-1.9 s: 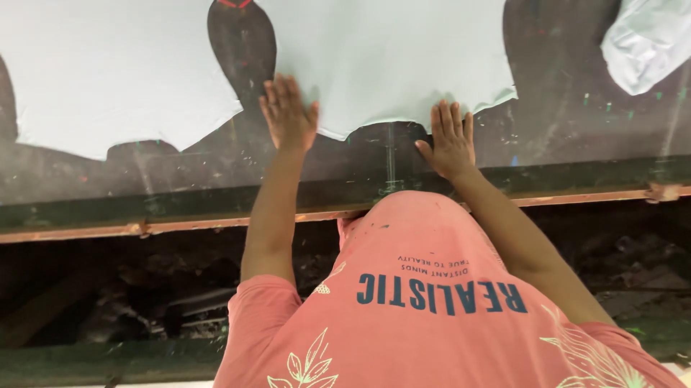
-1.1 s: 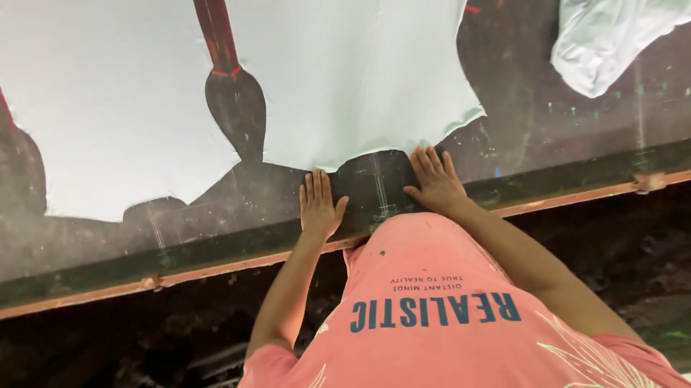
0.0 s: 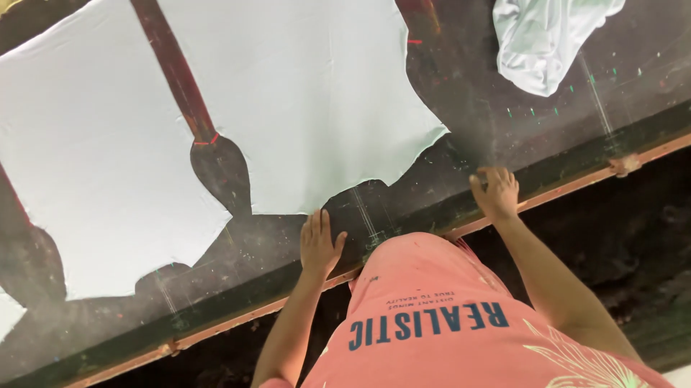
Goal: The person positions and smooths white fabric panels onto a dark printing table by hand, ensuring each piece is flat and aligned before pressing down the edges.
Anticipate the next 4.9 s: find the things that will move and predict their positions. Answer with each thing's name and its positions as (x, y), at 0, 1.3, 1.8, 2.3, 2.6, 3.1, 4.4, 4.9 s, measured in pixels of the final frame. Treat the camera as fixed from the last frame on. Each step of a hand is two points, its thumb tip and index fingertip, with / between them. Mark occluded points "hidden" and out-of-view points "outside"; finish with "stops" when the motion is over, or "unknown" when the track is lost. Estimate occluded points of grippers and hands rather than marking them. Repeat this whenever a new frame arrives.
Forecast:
left hand: (343, 231)/(323, 210) (290, 147)/(265, 142) (290, 147)/(265, 142) (290, 149)/(265, 143) (289, 153)/(264, 148) (233, 135)/(223, 137) (271, 122)/(240, 109) (347, 221)/(324, 198)
right hand: (472, 179)/(481, 170) (387, 54)/(397, 26) unknown

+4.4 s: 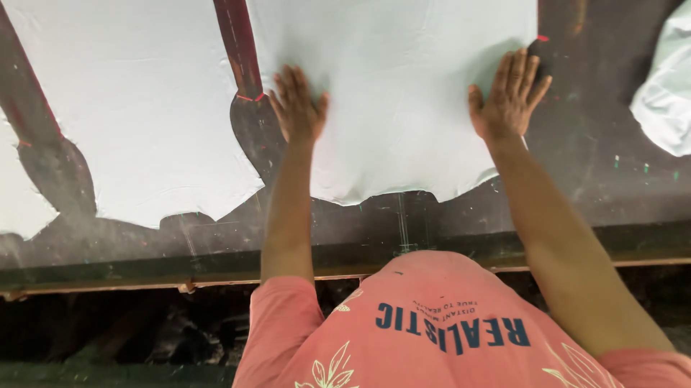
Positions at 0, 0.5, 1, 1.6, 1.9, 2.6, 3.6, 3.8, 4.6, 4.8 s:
white fabric panel: (666, 92) (666, 92) (666, 92) (666, 92) (666, 92) (666, 92) (666, 92) (666, 92) outside outside
left hand: (326, 93)/(294, 68) (381, 225)/(364, 194) (384, 229)/(368, 200) (505, 204)/(517, 166) (520, 211)/(536, 174) (528, 209)/(537, 170) (554, 153)/(543, 119) (554, 146)/(539, 114) outside outside
right hand: (472, 87)/(512, 54) (439, 220)/(456, 186) (435, 236)/(454, 203) (499, 290)/(535, 264) (505, 299)/(539, 270) (587, 345)/(584, 316) (690, 345)/(680, 337) outside outside outside

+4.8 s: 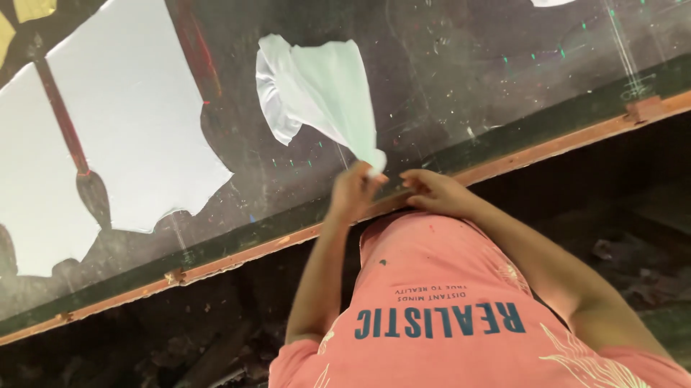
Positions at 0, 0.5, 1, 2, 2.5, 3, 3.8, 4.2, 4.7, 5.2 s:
white fabric panel: (322, 92) (300, 151) (239, 185) (401, 242) (451, 125) (264, 30) (409, 106) (330, 58) (310, 142) (313, 135)
left hand: (379, 175)/(375, 169) (370, 211)/(366, 204) (341, 249)/(337, 231) (346, 208)/(337, 196) (229, 99)/(225, 88) (171, 78)/(150, 63) (273, 132)/(269, 128) (136, 194)/(144, 184) (426, 197)/(428, 181) (281, 173)/(280, 169)
right hand: (412, 200)/(405, 176) (374, 205)/(373, 186) (364, 228)/(363, 224) unknown

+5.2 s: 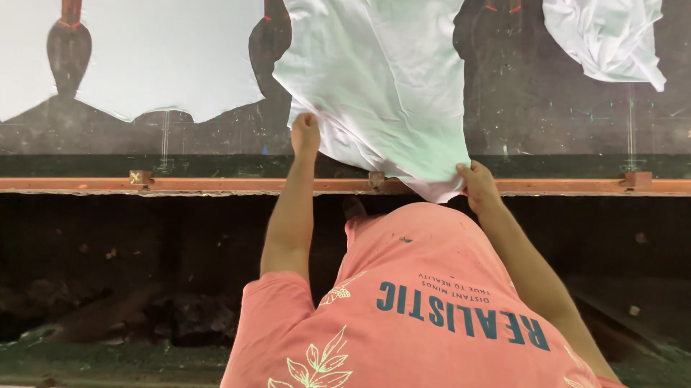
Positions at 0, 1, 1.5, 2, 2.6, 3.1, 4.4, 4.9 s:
white fabric panel: (380, 88) (373, 126) (377, 130) (372, 120) (388, 70) (383, 86) (394, 15) (391, 12)
left hand: (314, 118)/(313, 116) (271, 197)/(269, 199) (293, 187)/(291, 192) (270, 191)/(275, 188) (265, 138)/(270, 143) (283, 156)/(285, 160) (426, 101)/(421, 97) (429, 101)/(425, 97)
right hand: (460, 164)/(454, 164) (482, 173)/(477, 174) (478, 163)/(474, 166) (487, 159)/(477, 158) (507, 110)/(502, 106) (498, 126)/(497, 130) (440, 107)/(436, 108) (439, 102)/(435, 107)

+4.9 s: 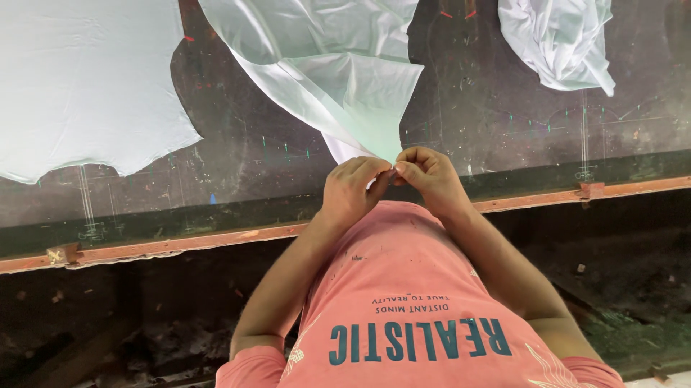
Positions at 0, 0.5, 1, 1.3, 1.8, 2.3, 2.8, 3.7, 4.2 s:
white fabric panel: (335, 65) (338, 67) (345, 71) (347, 80) (356, 109) (377, 121) (404, 143) (405, 139) (491, 29)
left hand: (389, 170)/(385, 168) (388, 170)/(385, 168) (392, 170)/(390, 165) (390, 173)/(393, 167) (335, 156)/(335, 147) (330, 133)/(354, 121) (332, 177)/(341, 160) (321, 58)/(330, 47) outside
right hand: (400, 163)/(396, 165) (400, 163)/(393, 165) (407, 160)/(396, 162) (403, 166)/(399, 164) (429, 150)/(419, 145) (477, 140)/(469, 138) (550, 172)/(536, 182) (611, 57)/(588, 52) unknown

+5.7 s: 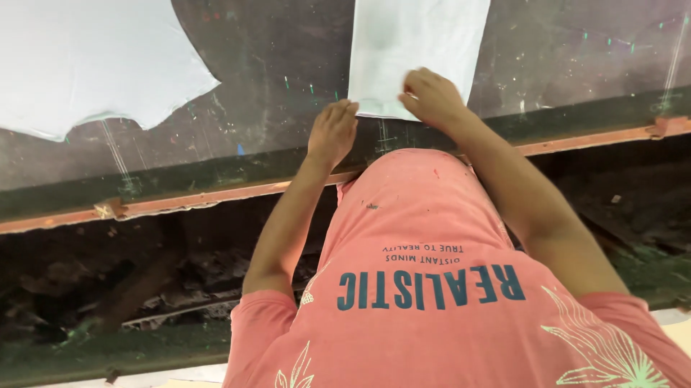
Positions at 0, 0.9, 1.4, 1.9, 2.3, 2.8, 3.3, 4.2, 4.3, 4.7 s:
white fabric panel: (417, 52) (415, 43) (417, 31) outside outside outside outside (314, 59) (316, 62) (312, 58)
left hand: (354, 122)/(354, 105) (354, 136)/(350, 113) (352, 141)/(349, 120) (349, 141)/(347, 128) (352, 141)/(349, 127) (356, 59)/(341, 57) (387, 74)/(384, 65) (268, 108)/(257, 101) (314, 104)/(304, 99) (330, 90)/(324, 90)
right hand: (403, 96)/(410, 92) (347, 93)/(352, 85) (345, 107)/(350, 95) (341, 100)/(349, 93) (356, 73)/(363, 70) (459, 84)/(465, 84) (467, 105)/(470, 101) (429, 124)/(427, 125) (423, 124)/(420, 126) (395, 91)/(388, 103)

